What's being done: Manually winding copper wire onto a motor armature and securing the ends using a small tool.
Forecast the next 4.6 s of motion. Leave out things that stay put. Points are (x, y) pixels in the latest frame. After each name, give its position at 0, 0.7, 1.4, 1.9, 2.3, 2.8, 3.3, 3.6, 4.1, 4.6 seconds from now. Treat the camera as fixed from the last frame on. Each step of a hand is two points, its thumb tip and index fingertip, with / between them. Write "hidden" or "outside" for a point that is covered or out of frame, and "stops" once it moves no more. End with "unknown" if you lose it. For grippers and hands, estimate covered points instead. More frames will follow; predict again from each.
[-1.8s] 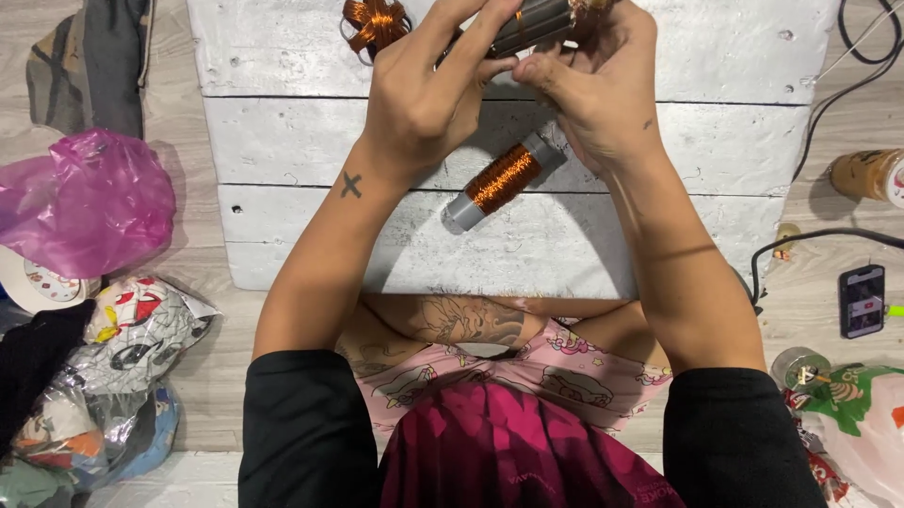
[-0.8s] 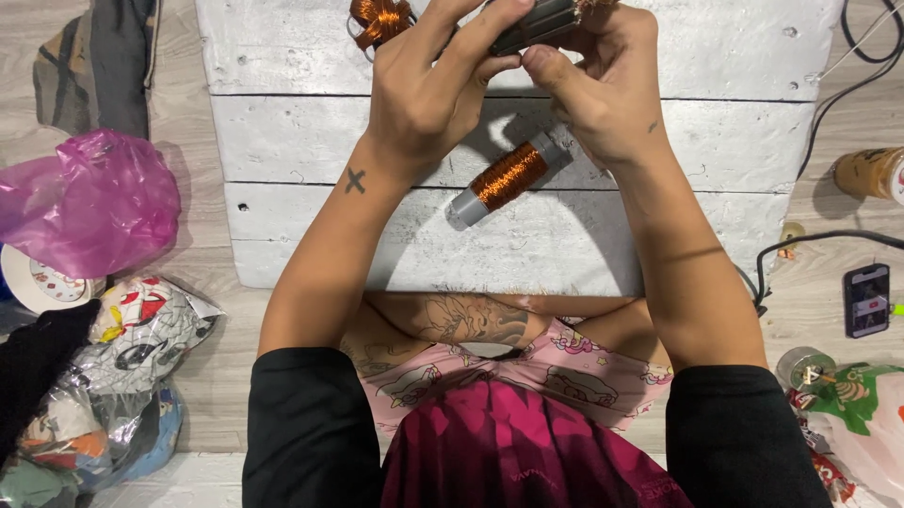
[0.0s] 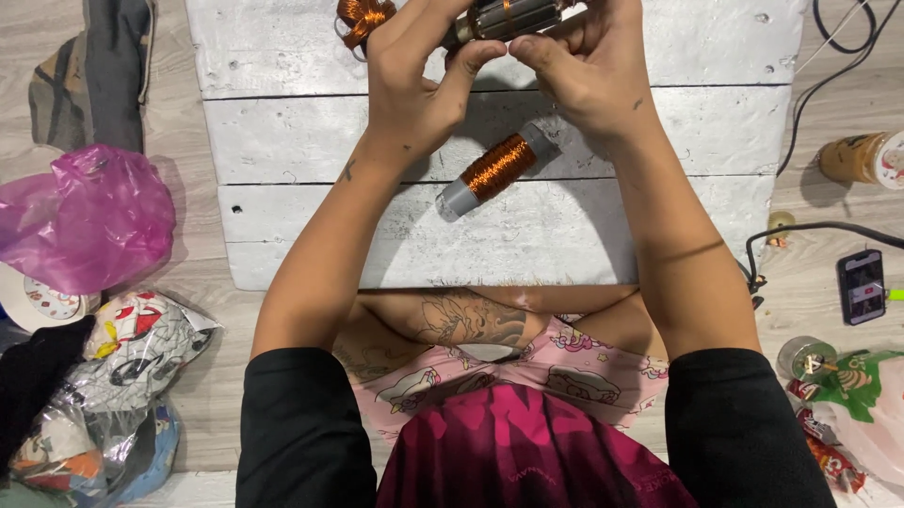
motor armature: (520, 16) (532, 27) (528, 41) (526, 46) (523, 49) (490, 1) outside stops
left hand: (509, 42)/outside (511, 53)/(502, 4) (505, 76)/(494, 13) (506, 82)/(502, 15) (505, 85)/(511, 28) (484, 24)/outside (481, 6)/outside (486, 2)/(480, 4) (491, 6)/outside (492, 9)/outside
right hand: (519, 45)/outside (525, 65)/outside (504, 91)/(523, 23) (504, 91)/(516, 26) (501, 97)/(507, 27) (519, 25)/outside (513, 20)/(500, 12) (520, 21)/(505, 16) (523, 29)/(508, 26) (529, 22)/(521, 17)

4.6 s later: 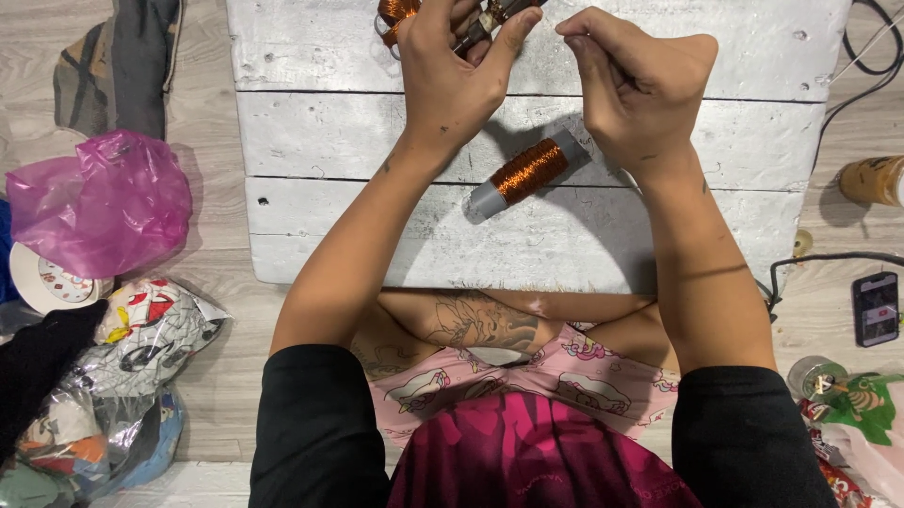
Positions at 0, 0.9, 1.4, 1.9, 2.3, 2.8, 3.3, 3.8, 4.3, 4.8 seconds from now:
motor armature: (510, 7) (516, 4) (509, 5) (513, 7) (519, 12) (530, 20) (540, 25) (543, 30) (543, 34) (548, 41)
left hand: (535, 17)/outside (536, 14)/outside (523, 19)/outside (516, 21)/outside (512, 16)/(521, 20) (516, 18)/(539, 9) (520, 24)/(547, 15) (524, 28)/(551, 12) (520, 31)/(553, 22) (522, 39)/(551, 28)
right hand: (569, 31)/(562, 26) (561, 43)/(552, 47) (566, 41)/(555, 34) (566, 38)/(552, 35) (567, 33)/(552, 30) (572, 23)/(560, 24) (580, 26)/(566, 29) (583, 29)/(575, 25) (584, 47)/(598, 29) (577, 48)/(601, 38)

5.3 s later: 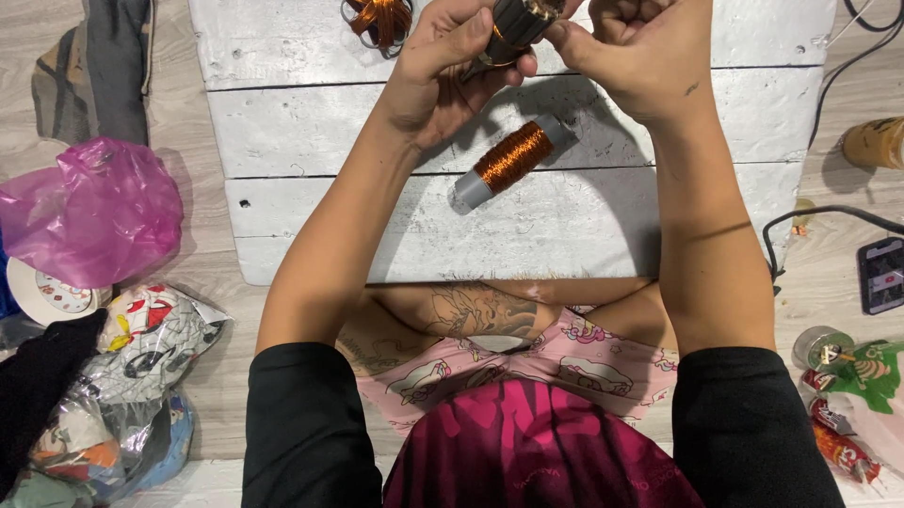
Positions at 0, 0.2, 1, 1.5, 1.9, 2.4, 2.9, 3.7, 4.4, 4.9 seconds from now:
motor armature: (518, 25) (527, 32) (566, 95) (548, 39) (533, 1) outside (534, 6) (537, 2) outside (384, 23)
gray spool of copper wire: (513, 157) (513, 157) (513, 157) (513, 157) (513, 157) (513, 157) (513, 157) (513, 157) (513, 157) (578, 94)
left hand: (490, 23)/(524, 10) (499, 48)/(538, 16) (543, 120)/(559, 79) (541, 68)/(544, 17) (525, 30)/outside (529, 30)/outside (524, 35)/outside (525, 38)/outside (529, 10)/outside outside
right hand: (552, 32)/(584, 28) (553, 42)/(576, 20) (571, 42)/(576, 32) (583, 27)/(600, 13) (564, 28)/(559, 14) (549, 53)/(550, 52) (549, 49)/(553, 51) (537, 39)/(558, 39) (551, 136)/(585, 146) (569, 102)/(579, 67)

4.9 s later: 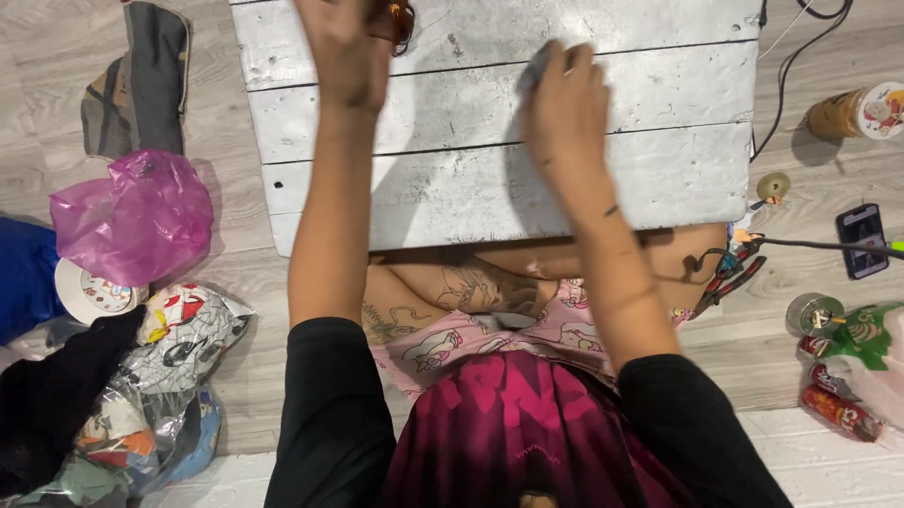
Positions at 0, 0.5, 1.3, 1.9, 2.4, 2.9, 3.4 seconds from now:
motor armature: (364, 8) (285, 35) (206, 66) (164, 67) (172, 70) (189, 72) (265, 57)
gray spool of copper wire: (542, 71) (663, 17) (649, 29) stops
left hand: outside (261, 19)/(255, 0) (176, 75)/(189, 46) (141, 81)/(154, 55) (145, 80)/(166, 56) (159, 80)/(180, 57) (268, 48)/(268, 21)
right hand: (540, 84)/(545, 52) (638, 45)/outside (528, 49)/(511, 39) (566, 31)/(560, 30) (593, 18)/(619, 75) (632, 5)/(644, 44) (385, 78)/(394, 33)

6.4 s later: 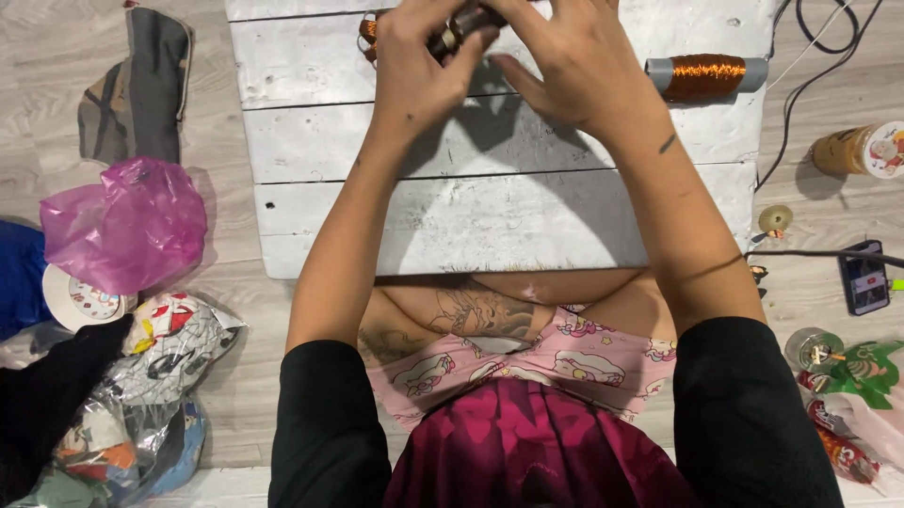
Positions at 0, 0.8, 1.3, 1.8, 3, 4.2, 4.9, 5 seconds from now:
motor armature: (472, 20) (494, 42) (470, 27) (480, 23) (483, 35) (484, 56) (477, 72) (478, 76)
left hand: (484, 37)/outside (502, 62)/(506, 27) (469, 19)/(476, 28) (476, 11)/(478, 7) (474, 26)/(471, 30) (459, 59)/(507, 41) (449, 75)/(505, 58) (450, 84)/(508, 63)
right hand: (504, 50)/outside (500, 65)/(484, 13) (507, 20)/(515, 12) (523, 15)/(517, 11) (516, 20)/(558, 56) (514, 71)/(521, 54) (513, 84)/(518, 63) (511, 90)/(512, 66)

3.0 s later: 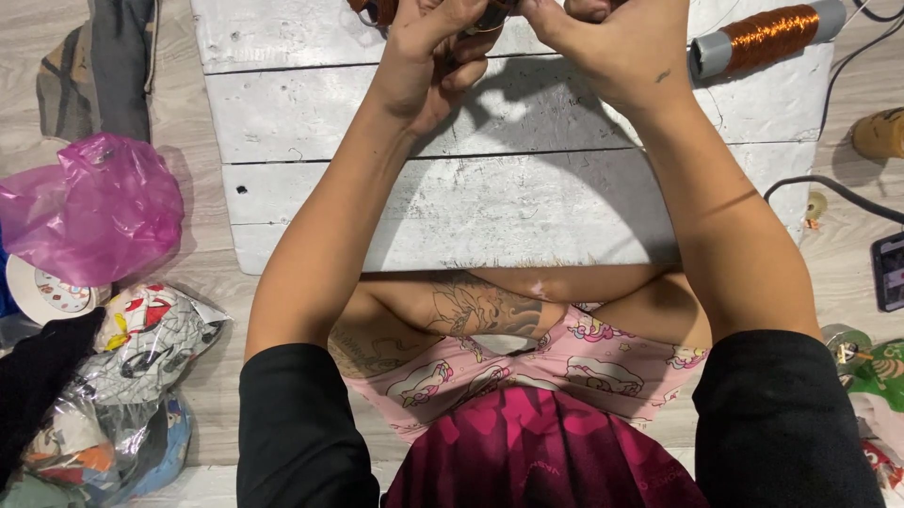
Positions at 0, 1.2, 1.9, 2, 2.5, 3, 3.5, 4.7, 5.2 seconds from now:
motor armature: (492, 13) (493, 40) (483, 57) (485, 62) (558, 124) (559, 70) outside hidden outside
left hand: (481, 2)/(477, 7) (464, 43)/(520, 21) (452, 59)/(515, 40) (453, 72)/(519, 48) (528, 140)/(563, 108) (556, 99)/(567, 44) (527, 17)/(501, 5) outside outside
right hand: outside/(576, 39) (526, 57)/(535, 38) (525, 73)/(532, 49) (523, 79)/(526, 53) (570, 50)/(580, 45) (584, 21)/(590, 27) (543, 23)/(554, 27) outside (552, 2)/outside

